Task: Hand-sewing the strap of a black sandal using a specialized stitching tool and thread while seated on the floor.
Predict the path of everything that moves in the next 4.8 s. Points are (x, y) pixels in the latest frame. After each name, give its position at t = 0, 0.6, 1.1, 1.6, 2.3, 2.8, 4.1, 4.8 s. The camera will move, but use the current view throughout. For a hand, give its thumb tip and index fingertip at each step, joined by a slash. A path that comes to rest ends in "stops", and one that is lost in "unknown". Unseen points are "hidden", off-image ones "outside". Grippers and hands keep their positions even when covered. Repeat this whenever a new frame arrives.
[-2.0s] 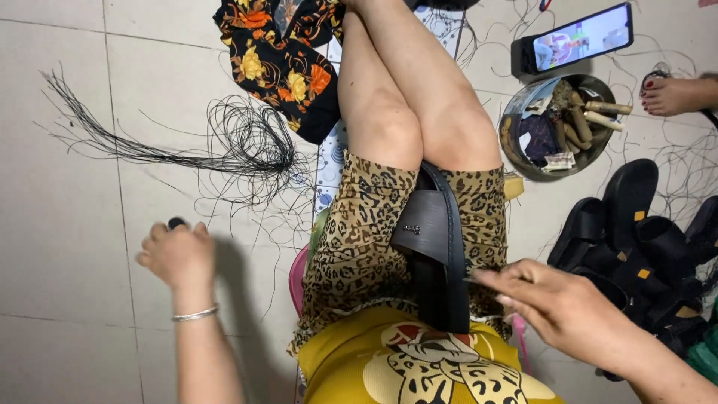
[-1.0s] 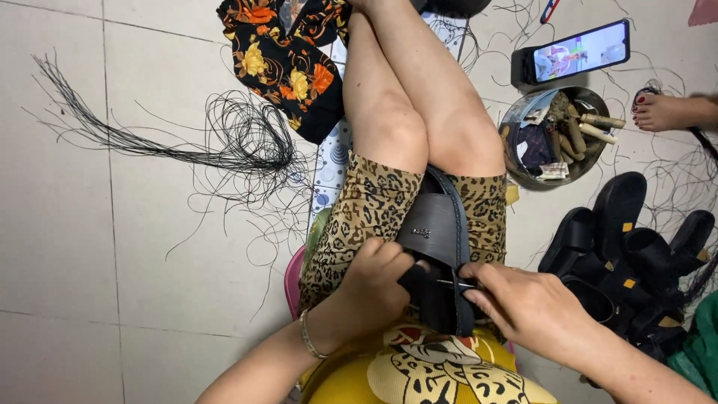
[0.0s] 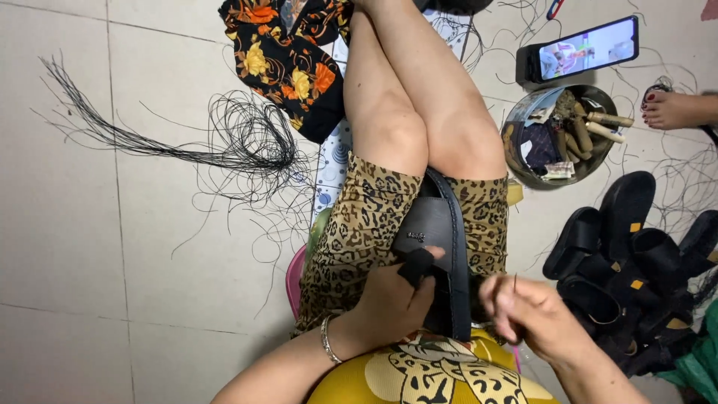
stitching awl: (514, 299) hidden hidden hidden (487, 284) (470, 282) (460, 284) (476, 291)
left hand: (429, 283)/(440, 257) (404, 293)/(416, 282) (377, 256)/(412, 253) (243, 168)/(260, 184) (214, 227)/(204, 235) (458, 307)/(451, 234) (420, 304)/(421, 298) (435, 293)/(448, 270)
right hand: (499, 301)/(499, 320) (591, 221)/(603, 213) (471, 313)/(459, 299) (484, 265)/(493, 297) (511, 306)/(481, 277) (507, 313)/(478, 278) (471, 292)/(464, 268) (504, 305)/(481, 274)

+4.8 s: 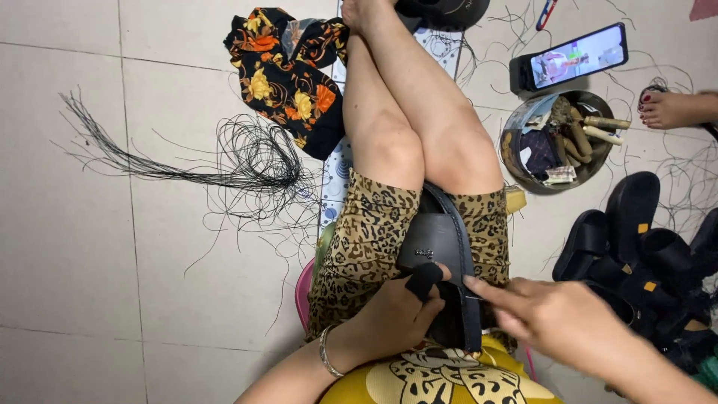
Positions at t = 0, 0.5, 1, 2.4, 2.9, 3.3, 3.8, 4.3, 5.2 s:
black slide sandal: (442, 265) (437, 264) (439, 263) (439, 244) (443, 264) (443, 264) (443, 264) (443, 264) (430, 236)
stitching awl: (480, 299) (514, 305) (514, 291) hidden hidden (519, 254) hidden hidden hidden
left hand: (437, 302)/(448, 279) (422, 284)/(432, 262) (414, 281)/(418, 266) (471, 297)/(462, 301) (214, 265)/(194, 242) (388, 288)/(379, 287) (342, 258)/(352, 252) (330, 216)/(352, 210) (265, 236)/(245, 219)
right hand: (509, 313)/(484, 281) (515, 297)/(529, 328) (500, 284)/(498, 308) unknown

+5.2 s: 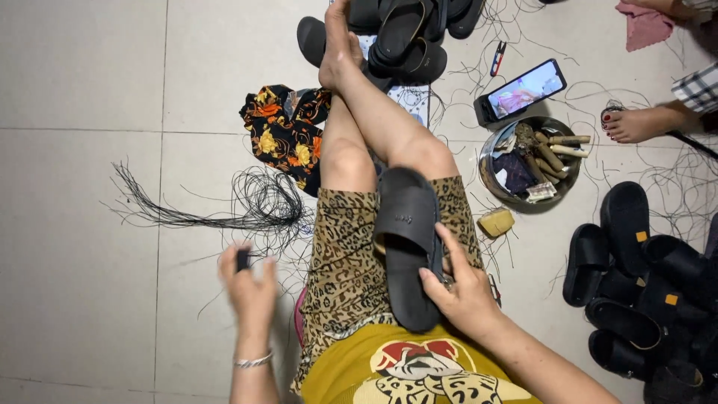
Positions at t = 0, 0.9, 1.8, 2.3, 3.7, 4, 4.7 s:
stitching awl: hidden (443, 276) (429, 271) (430, 275) (458, 267) (460, 292) hidden
left hand: (272, 265)/(255, 249) (429, 304)/(402, 226) (433, 302)/(398, 229) (406, 290)/(411, 285) (401, 260)/(401, 239) (397, 264)/(402, 250) (342, 270)/(357, 276)
right hand: (426, 277)/(440, 226) (460, 295)/(438, 274) (435, 275)/(443, 265) (438, 280)/(444, 274) (446, 266)/(448, 281) (445, 297)/(449, 309) (576, 224)/(581, 211)

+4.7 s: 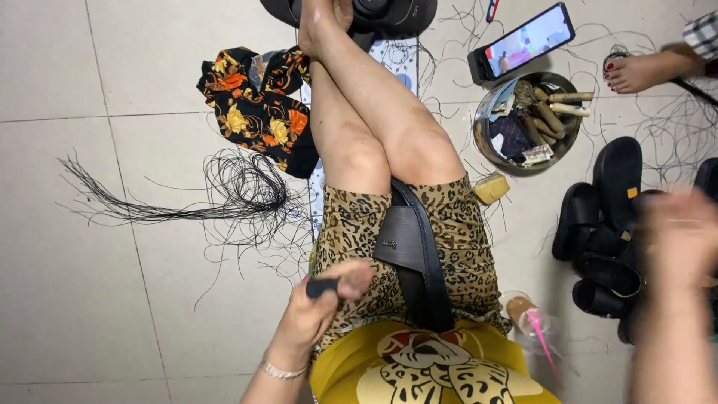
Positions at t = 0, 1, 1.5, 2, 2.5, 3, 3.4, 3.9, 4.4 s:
stitching awl: hidden (502, 253) (449, 278) (443, 267) (432, 267) (434, 272) (435, 277) (519, 274) (469, 281)
left hand: (340, 293)/(358, 295) (333, 293)/(337, 300) (335, 263)/(311, 237) (433, 293)/(402, 230) (429, 303)/(397, 229) (418, 336)/(423, 319) (407, 297)/(408, 268) (418, 286)/(411, 258) (427, 284)/(409, 253)
right hand: (594, 207)/(600, 192) (480, 278)/(466, 230) (473, 293)/(442, 274) (482, 281)/(450, 261) (441, 272)/(447, 265) (454, 280)/(455, 264) (448, 282)/(440, 258) (523, 283)/(498, 260) (468, 268)/(463, 277)

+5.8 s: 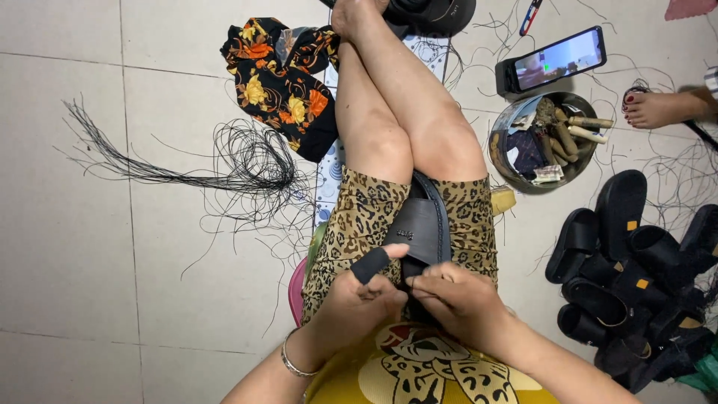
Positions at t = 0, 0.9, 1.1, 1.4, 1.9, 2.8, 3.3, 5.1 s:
stitching awl: hidden hidden (464, 281) (461, 275) (455, 267) (430, 264) (440, 265) hidden
left hand: (403, 297)/(405, 250) (354, 267)/(363, 277) (278, 245)/(294, 254) (271, 232)/(283, 256) (398, 250)/(401, 232) (404, 248)/(412, 233) (398, 312)/(396, 310) (374, 285)/(366, 298)
right hand: (428, 290)/(420, 281) (472, 317)/(461, 304) (460, 305)/(446, 307) (476, 222)/(478, 260) (479, 283)/(452, 259) (438, 270)/(440, 257) (460, 280)/(445, 257) (674, 226)/(678, 216)

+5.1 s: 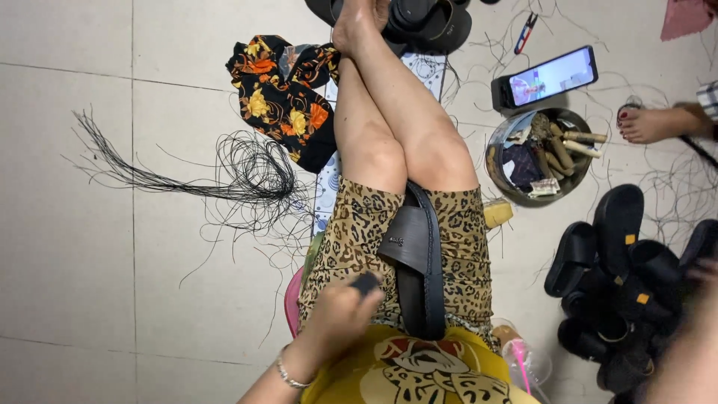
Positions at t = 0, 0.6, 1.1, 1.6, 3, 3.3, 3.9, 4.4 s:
black slide sandal: (415, 258) (415, 258) (415, 258) (427, 260) (425, 258) (429, 258) (425, 259) (439, 250)
stitching awl: hidden hidden hidden (459, 278) (453, 271) (457, 268) (561, 290) (511, 281)
left hand: (373, 294)/(366, 306) (411, 316)/(382, 329) (329, 266)/(311, 231) (436, 308)/(418, 233) (416, 330)/(420, 318) (416, 283)/(417, 257) (399, 285)/(406, 261) (444, 245)/(458, 223)
right hand: (687, 233)/(692, 223) (482, 253)/(484, 282) (526, 266)/(510, 229) (487, 295)/(454, 275) (457, 280)/(460, 264) (464, 273)/(463, 256) (561, 300)/(537, 270) (519, 283)/(510, 274)

